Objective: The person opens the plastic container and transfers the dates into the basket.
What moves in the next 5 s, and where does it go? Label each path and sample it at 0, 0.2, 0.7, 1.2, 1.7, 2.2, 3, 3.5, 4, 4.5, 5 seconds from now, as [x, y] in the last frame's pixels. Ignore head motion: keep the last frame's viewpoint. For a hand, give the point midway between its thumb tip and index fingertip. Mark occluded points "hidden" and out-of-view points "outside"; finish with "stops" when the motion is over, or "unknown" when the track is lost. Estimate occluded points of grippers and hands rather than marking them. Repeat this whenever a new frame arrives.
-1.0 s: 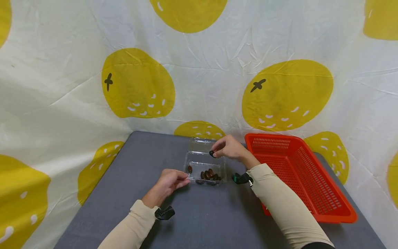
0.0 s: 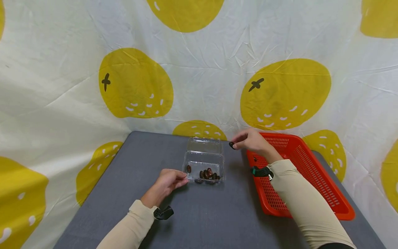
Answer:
dark brown date: [232, 145] [236, 145] [246, 146] [253, 147] [257, 148] [260, 150] [261, 152] [261, 154] [261, 157] [259, 162] [259, 162]
right hand: [237, 145] [240, 144] [251, 146] [258, 147] [262, 148] [265, 149] [267, 152] [267, 154] [267, 158] [268, 157] [260, 145]

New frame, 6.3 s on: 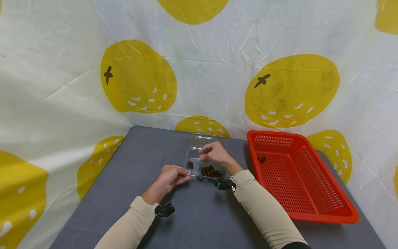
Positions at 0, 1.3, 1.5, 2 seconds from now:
reddish brown date: [191, 165] [193, 159] [196, 155] [212, 146]
right hand: [204, 157] [195, 161] [199, 158] [215, 148]

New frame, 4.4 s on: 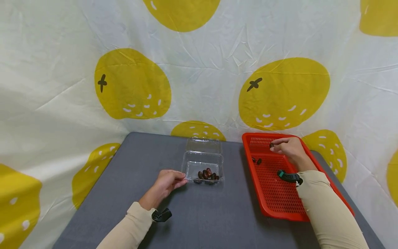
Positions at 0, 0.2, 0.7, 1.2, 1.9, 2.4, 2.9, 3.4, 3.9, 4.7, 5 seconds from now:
reddish brown date: [272, 146] [272, 146] [271, 148] [271, 150] [268, 153] [267, 156] [267, 160] stops
right hand: [276, 146] [277, 146] [276, 149] [276, 151] [273, 153] [274, 157] [275, 158] [276, 155] [270, 148] [243, 144] [233, 147]

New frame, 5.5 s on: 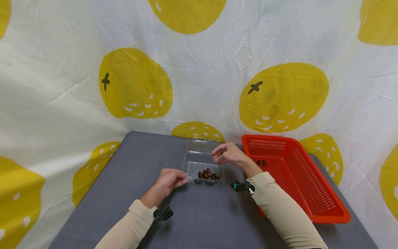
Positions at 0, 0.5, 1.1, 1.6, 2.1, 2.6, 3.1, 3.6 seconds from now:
dark brown date: [200, 174] [200, 174] hidden hidden hidden [200, 170] [209, 157] [226, 149]
right hand: [217, 158] [206, 167] [201, 176] [200, 179] [201, 178] [200, 168] [210, 155] [229, 146]

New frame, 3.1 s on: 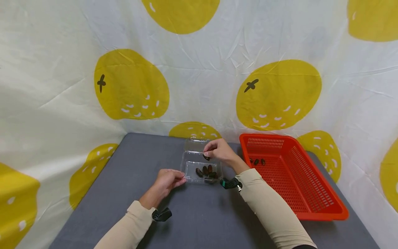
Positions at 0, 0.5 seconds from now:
dark brown date: [206, 157] [224, 148]
right hand: [208, 154] [226, 145]

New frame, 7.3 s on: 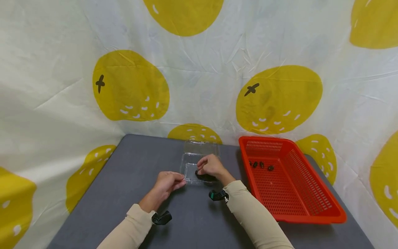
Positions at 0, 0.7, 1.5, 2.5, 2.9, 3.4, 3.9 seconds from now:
dark brown date: [198, 174] [196, 175] [211, 154] [250, 151] [255, 155] [257, 157] [257, 160]
right hand: [202, 171] [197, 177] [214, 151] [252, 147] [258, 151] [261, 154] [259, 156]

